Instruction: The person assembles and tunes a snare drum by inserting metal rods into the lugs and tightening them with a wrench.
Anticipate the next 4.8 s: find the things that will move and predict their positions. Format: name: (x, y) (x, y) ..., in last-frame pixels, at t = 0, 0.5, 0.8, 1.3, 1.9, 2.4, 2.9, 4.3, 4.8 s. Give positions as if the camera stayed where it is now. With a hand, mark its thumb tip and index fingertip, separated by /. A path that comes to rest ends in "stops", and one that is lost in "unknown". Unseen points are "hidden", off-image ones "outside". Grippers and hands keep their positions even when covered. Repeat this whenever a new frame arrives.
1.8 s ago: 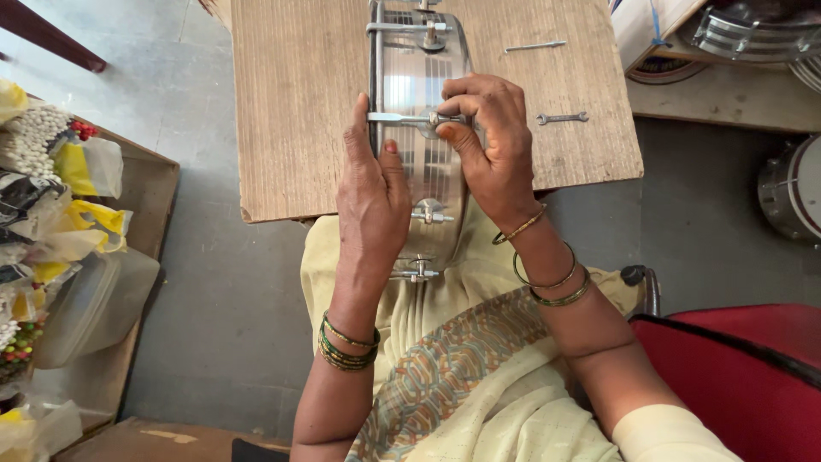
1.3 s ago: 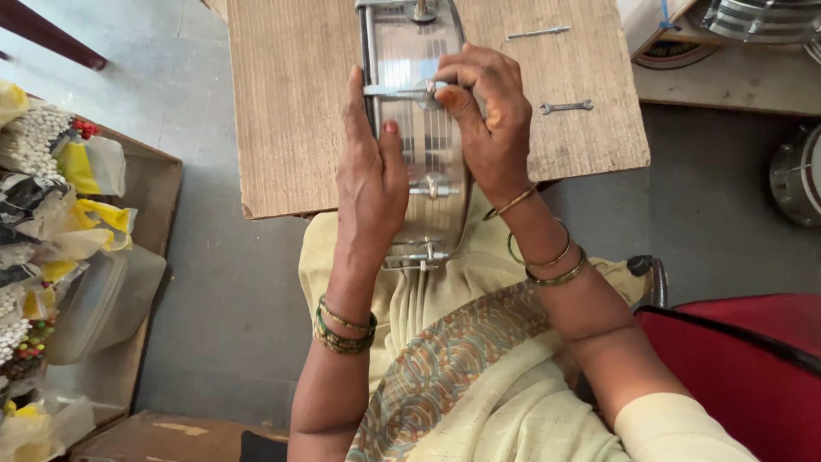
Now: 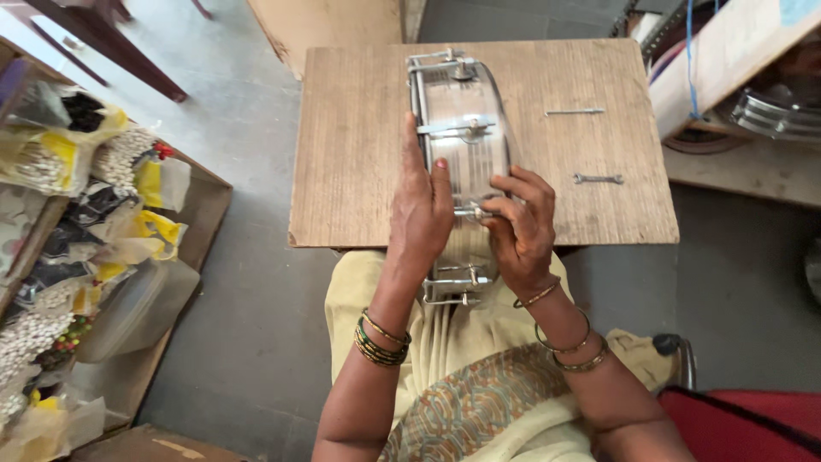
chrome snare drum: (462, 173) (467, 178) (467, 176) (464, 169) (480, 154) (493, 139) (481, 155) (465, 180) (459, 180)
small open-ended steel wrench: (598, 178) (598, 178) (598, 178) (598, 178) (598, 178) (602, 177) (587, 231) (548, 197) (532, 217)
left hand: (439, 162)/(405, 113) (444, 158)/(411, 112) (445, 163)/(412, 116) (440, 146)/(408, 100) (449, 147)/(422, 104) (465, 138)/(441, 99) (451, 147)/(442, 92) (453, 148)/(435, 99) (450, 151)/(427, 103)
right hand: (482, 212)/(489, 205) (479, 214)/(487, 202) (478, 219)/(489, 207) (471, 210)/(481, 197) (575, 206)/(583, 193) (585, 199)/(587, 177) (581, 263)/(573, 243) (567, 193)/(586, 168) (544, 229)/(553, 210)

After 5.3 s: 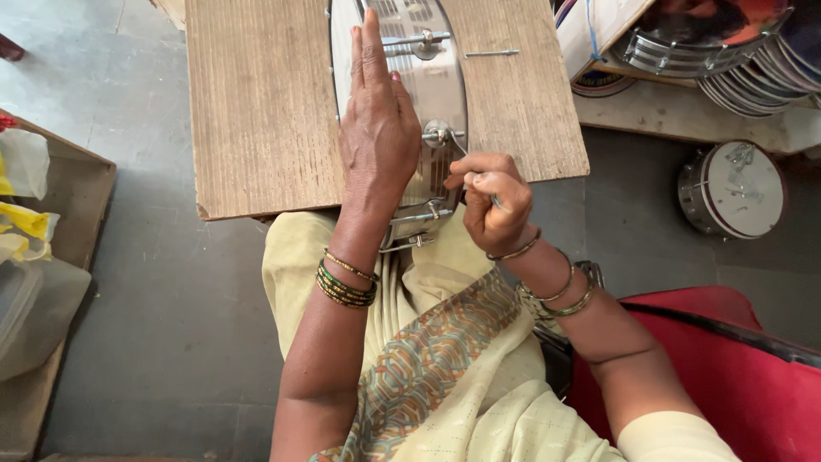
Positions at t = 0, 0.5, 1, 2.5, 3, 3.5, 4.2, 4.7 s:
chrome snare drum: (405, 113) (404, 115) (397, 115) (398, 119) (391, 117) (408, 124) (410, 124) (394, 127)
small open-ended steel wrench: (472, 164) (453, 90) (473, 168) (462, 110) (463, 162) (478, 113) (469, 187) (480, 103)
left hand: (387, 78)/(362, 22) (379, 87)/(348, 30) (370, 89)/(336, 32) (370, 110)/(334, 52) (362, 100)/(322, 47) (388, 115)/(356, 54) (390, 109)/(355, 52) (371, 114)/(322, 64)
right hand: (472, 177)/(478, 176) (452, 39)/(452, 33) (473, 168)/(484, 168) (453, 76)/(457, 63) (462, 162)/(469, 158) (476, 79)/(480, 70) (478, 198)/(488, 208) (485, 63)/(488, 54)

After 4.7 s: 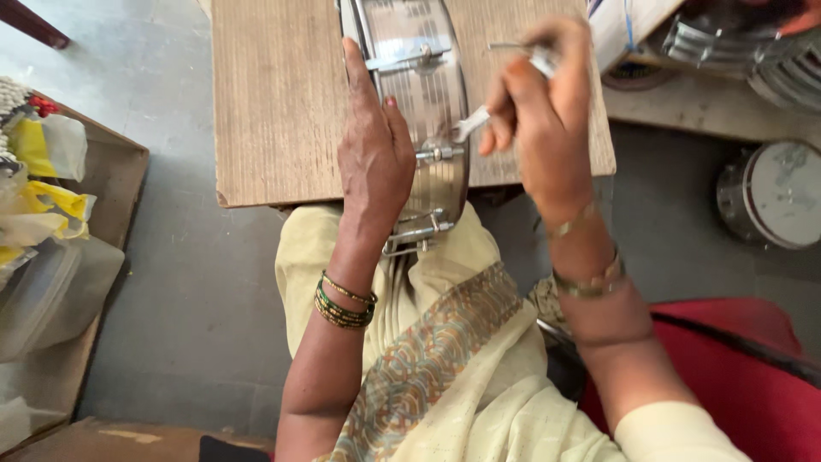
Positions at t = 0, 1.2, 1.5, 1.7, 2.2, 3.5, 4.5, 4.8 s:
chrome snare drum: (410, 115) (411, 116) (418, 119) (421, 120) (414, 123) (434, 118) (423, 126) (421, 119)
small open-ended steel wrench: (503, 96) (495, 169) (473, 183) (492, 135) (489, 171) (527, 125) (483, 122) (524, 164)
left hand: (387, 101)/(338, 44) (378, 97)/(332, 49) (393, 105)/(353, 57) (399, 115)/(360, 66) (387, 106)/(346, 60) (419, 120)/(382, 71) (418, 108)/(376, 61) (402, 100)/(363, 51)
right hand: (512, 53)/(516, 43) (495, 163)/(515, 152) (483, 199)/(496, 198) (489, 118)/(495, 106) (488, 168)/(504, 154) (551, 89)/(550, 74) (481, 85)/(478, 72) (535, 147)/(547, 141)

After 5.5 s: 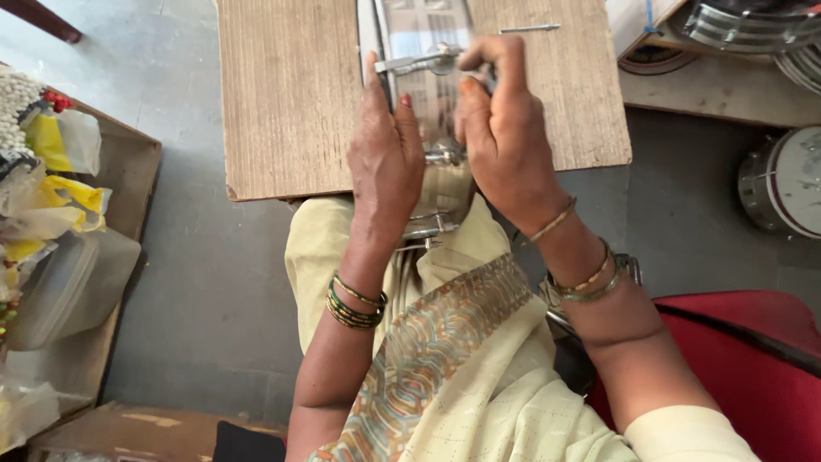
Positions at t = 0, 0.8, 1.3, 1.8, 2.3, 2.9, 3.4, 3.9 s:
chrome snare drum: (421, 115) (413, 114) (409, 117) (417, 118) (424, 111) (422, 106) (421, 111) (402, 114)
small open-ended steel wrench: (475, 113) (487, 128) (491, 160) (491, 116) (515, 97) (490, 110) (489, 96) (501, 97)
left hand: (402, 96)/(362, 48) (391, 100)/(350, 53) (385, 90)/(342, 43) (400, 104)/(362, 57) (405, 122)/(372, 96) (393, 120)/(354, 72) (379, 108)/(356, 60) (376, 128)/(340, 76)
right hand: (464, 78)/(469, 66) (482, 110)/(487, 101) (495, 151)/(508, 142) (489, 83)/(489, 71) (479, 78)/(477, 65) (448, 89)/(452, 70) (447, 95)/(453, 72) (507, 83)/(524, 69)

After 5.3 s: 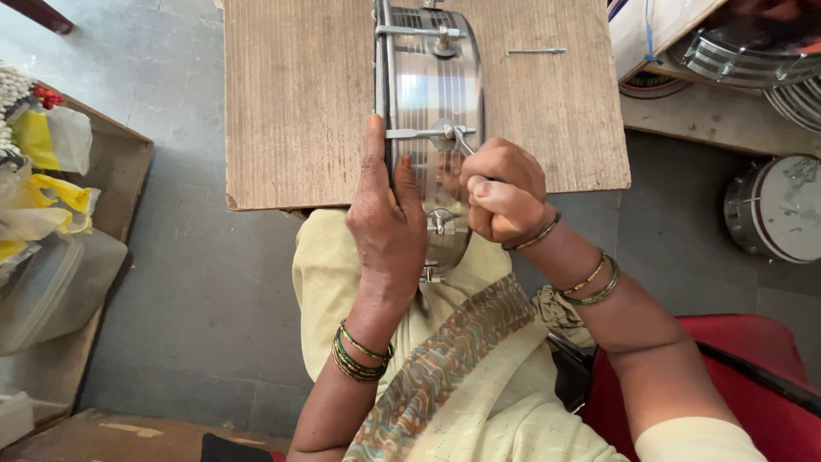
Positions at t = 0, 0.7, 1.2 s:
small open-ended steel wrench: (472, 158) (502, 142) (541, 118)
right hand: (466, 171)/(478, 181) (501, 127)/(505, 124) (549, 116)/(565, 100)

